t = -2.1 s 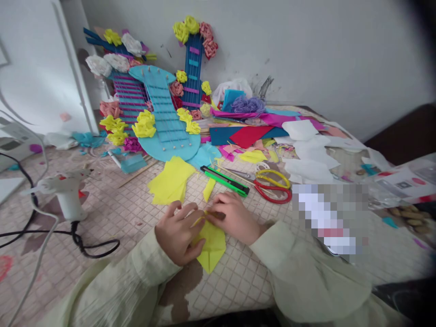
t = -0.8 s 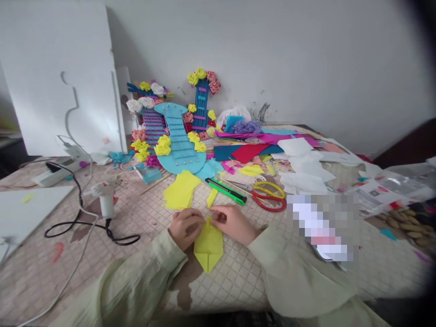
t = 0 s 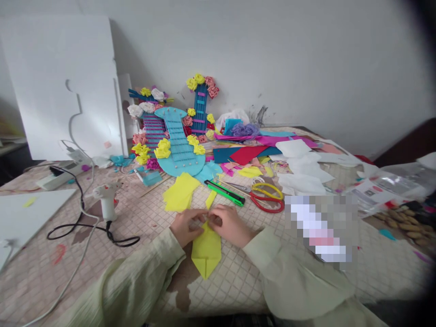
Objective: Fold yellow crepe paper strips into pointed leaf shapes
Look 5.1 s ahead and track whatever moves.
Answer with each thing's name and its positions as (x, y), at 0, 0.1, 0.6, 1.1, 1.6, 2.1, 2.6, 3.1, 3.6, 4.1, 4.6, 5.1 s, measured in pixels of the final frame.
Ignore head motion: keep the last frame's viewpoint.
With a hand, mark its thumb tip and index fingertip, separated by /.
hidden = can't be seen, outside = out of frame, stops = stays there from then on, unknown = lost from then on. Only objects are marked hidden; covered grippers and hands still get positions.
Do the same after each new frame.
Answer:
yellow crepe paper piece folded with pointed ends: (206, 251) (207, 252) (205, 255) (202, 240) (207, 225) (204, 235) (204, 231) (201, 214) (203, 217) (204, 225) (207, 220) (208, 211)
left hand: (200, 230)/(208, 214) (201, 231)/(207, 214) (202, 232)/(206, 215) (209, 222)/(209, 219) (216, 207)/(213, 211) (212, 216)/(211, 219) (211, 218)/(211, 218) (204, 210)/(204, 211) (204, 211)/(207, 209) (198, 235)/(198, 228) (199, 228)/(199, 228) (196, 219)/(201, 218)
right hand: (212, 224)/(209, 222) (212, 224)/(209, 223) (209, 226)/(207, 223) (212, 217)/(211, 218) (216, 208)/(216, 213) (213, 211)/(212, 215) (214, 212)/(217, 218) (222, 209)/(218, 206) (220, 214)/(216, 216) (222, 225)/(219, 227) (222, 222)/(220, 225) (224, 218)/(221, 220)

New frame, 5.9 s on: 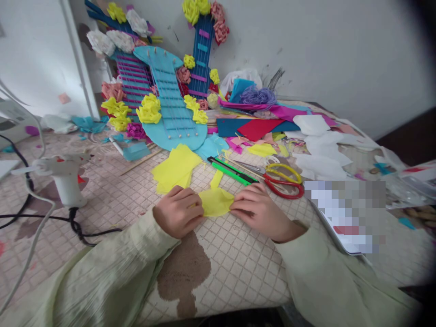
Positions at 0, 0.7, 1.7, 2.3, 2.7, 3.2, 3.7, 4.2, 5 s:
left hand: (205, 215)/(201, 214) (204, 216)/(198, 215) (204, 209)/(196, 214) (203, 209)/(195, 215) (202, 210)/(193, 213) (198, 211)/(187, 212) (199, 212)/(187, 212) (196, 212)/(194, 201) (212, 195)/(210, 202)
right hand: (232, 211)/(232, 212) (230, 209)/(232, 212) (231, 207)/(235, 213) (229, 205)/(238, 212) (229, 205)/(239, 212) (227, 211)/(216, 214) (233, 208)/(227, 219) (245, 201)/(233, 205) (217, 184)/(216, 186)

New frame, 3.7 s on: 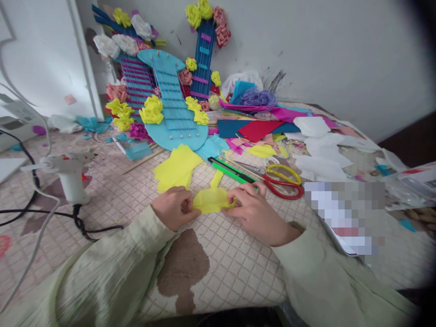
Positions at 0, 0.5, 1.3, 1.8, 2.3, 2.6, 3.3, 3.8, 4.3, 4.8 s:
yellow crepe paper piece folded with pointed ends: (211, 201) (211, 201) (220, 200) (208, 213) (209, 203) (210, 201) (214, 201) stops
left hand: (198, 210)/(187, 210) (196, 210)/(194, 200) (211, 193)/(209, 201) (210, 200)/(212, 203) (203, 195)/(205, 188) (200, 205)/(202, 197) (207, 214)/(202, 207) (204, 207)/(200, 209) stops
right hand: (233, 207)/(226, 218) (244, 200)/(232, 204) (217, 183)/(215, 185) (230, 196)/(219, 187) (230, 202)/(221, 201) (232, 203)/(224, 201) (233, 204)/(227, 204) (233, 204)/(232, 207) stops

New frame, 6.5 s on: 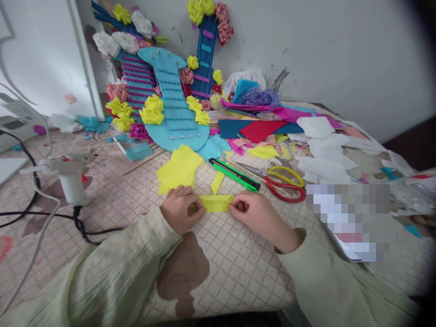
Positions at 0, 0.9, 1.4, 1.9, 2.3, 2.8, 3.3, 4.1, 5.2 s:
yellow crepe paper piece folded with pointed ends: (215, 203) (210, 203) (211, 204) (216, 204) (217, 202) (213, 202) (216, 201) (217, 200) (217, 193)
left hand: (203, 207)/(198, 211) (200, 209)/(193, 209) (200, 209)/(194, 208) (200, 209)/(197, 203) (198, 209)/(212, 199) (209, 212)/(211, 201) (203, 205)/(214, 199) (208, 204)/(209, 207) (218, 192)/(218, 196)
right hand: (232, 207)/(238, 214) (229, 210)/(217, 210) (223, 216)/(214, 218) (242, 209)/(235, 220) (244, 208)/(231, 211) (230, 201)/(220, 195) (223, 202)/(217, 194) (226, 201)/(222, 199) (248, 190)/(245, 172)

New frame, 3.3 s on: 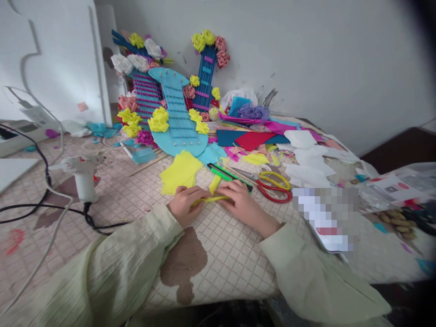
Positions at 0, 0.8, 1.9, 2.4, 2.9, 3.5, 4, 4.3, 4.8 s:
yellow crepe paper piece folded with pointed ends: (214, 199) (215, 197) (218, 192) (226, 189) (225, 187) (217, 184) stops
yellow crepe paper rectangular strip: hidden hidden hidden hidden hidden hidden (183, 166) (182, 176) (178, 176)
left hand: (202, 203)/(212, 198) (207, 201)/(207, 205) (215, 191)/(216, 195) (222, 186)/(220, 190) (222, 184)/(221, 185) (219, 185)/(221, 185) (200, 174)/(200, 167) (172, 172)/(174, 167) (165, 164)/(167, 164)
right hand: (219, 201)/(215, 194) (223, 199)/(219, 197) (242, 191)/(239, 175) (245, 180)/(241, 170) (244, 179)/(241, 169) (240, 188)/(236, 174) (241, 185)/(238, 173) (246, 183)/(242, 173) (248, 180)/(245, 174)

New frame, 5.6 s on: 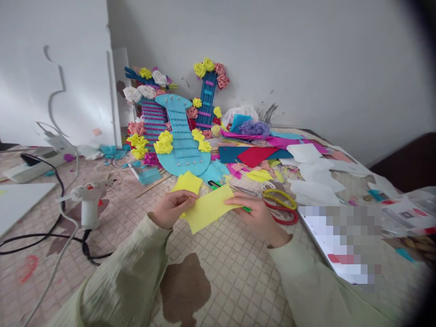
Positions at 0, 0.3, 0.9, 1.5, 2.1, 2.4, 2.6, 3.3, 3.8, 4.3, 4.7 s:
yellow crepe paper rectangular strip: (209, 208) (214, 205) (214, 215) (218, 225) (219, 225) (220, 226) (218, 226) (218, 227) (219, 229) stops
left hand: (196, 200)/(197, 200) (206, 210)/(208, 204) (215, 221)/(216, 224) (224, 231)/(225, 234) (225, 231)/(227, 233) (224, 233)/(227, 234) (224, 230)/(227, 233) (224, 227)/(221, 228) (222, 231)/(219, 210) (222, 233)/(225, 210) (220, 230)/(222, 207)
right hand: (234, 206)/(225, 204) (230, 211)/(222, 209) (227, 208)/(225, 194) (227, 206)/(226, 206) stops

